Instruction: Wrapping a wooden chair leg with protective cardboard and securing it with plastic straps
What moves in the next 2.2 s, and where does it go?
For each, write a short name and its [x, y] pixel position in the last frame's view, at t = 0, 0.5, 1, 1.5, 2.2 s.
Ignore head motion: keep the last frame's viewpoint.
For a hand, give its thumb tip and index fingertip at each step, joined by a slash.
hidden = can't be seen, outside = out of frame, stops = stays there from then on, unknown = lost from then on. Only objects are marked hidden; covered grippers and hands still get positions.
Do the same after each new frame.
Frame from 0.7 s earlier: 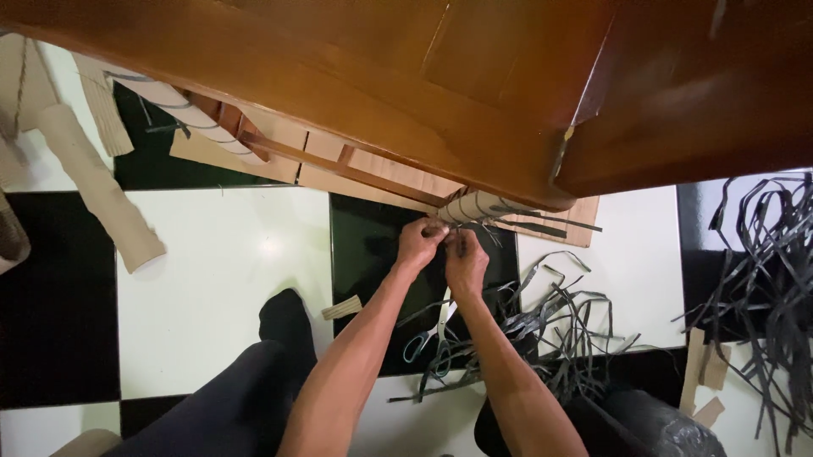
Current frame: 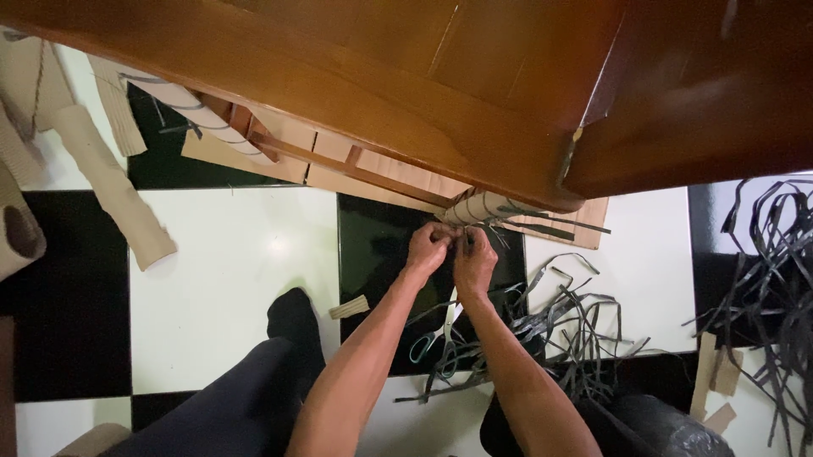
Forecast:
left hand: [447, 239]/[451, 234] [445, 236]/[449, 234] [440, 227]/[446, 228] [443, 234]/[443, 234] [440, 218]/[442, 215]

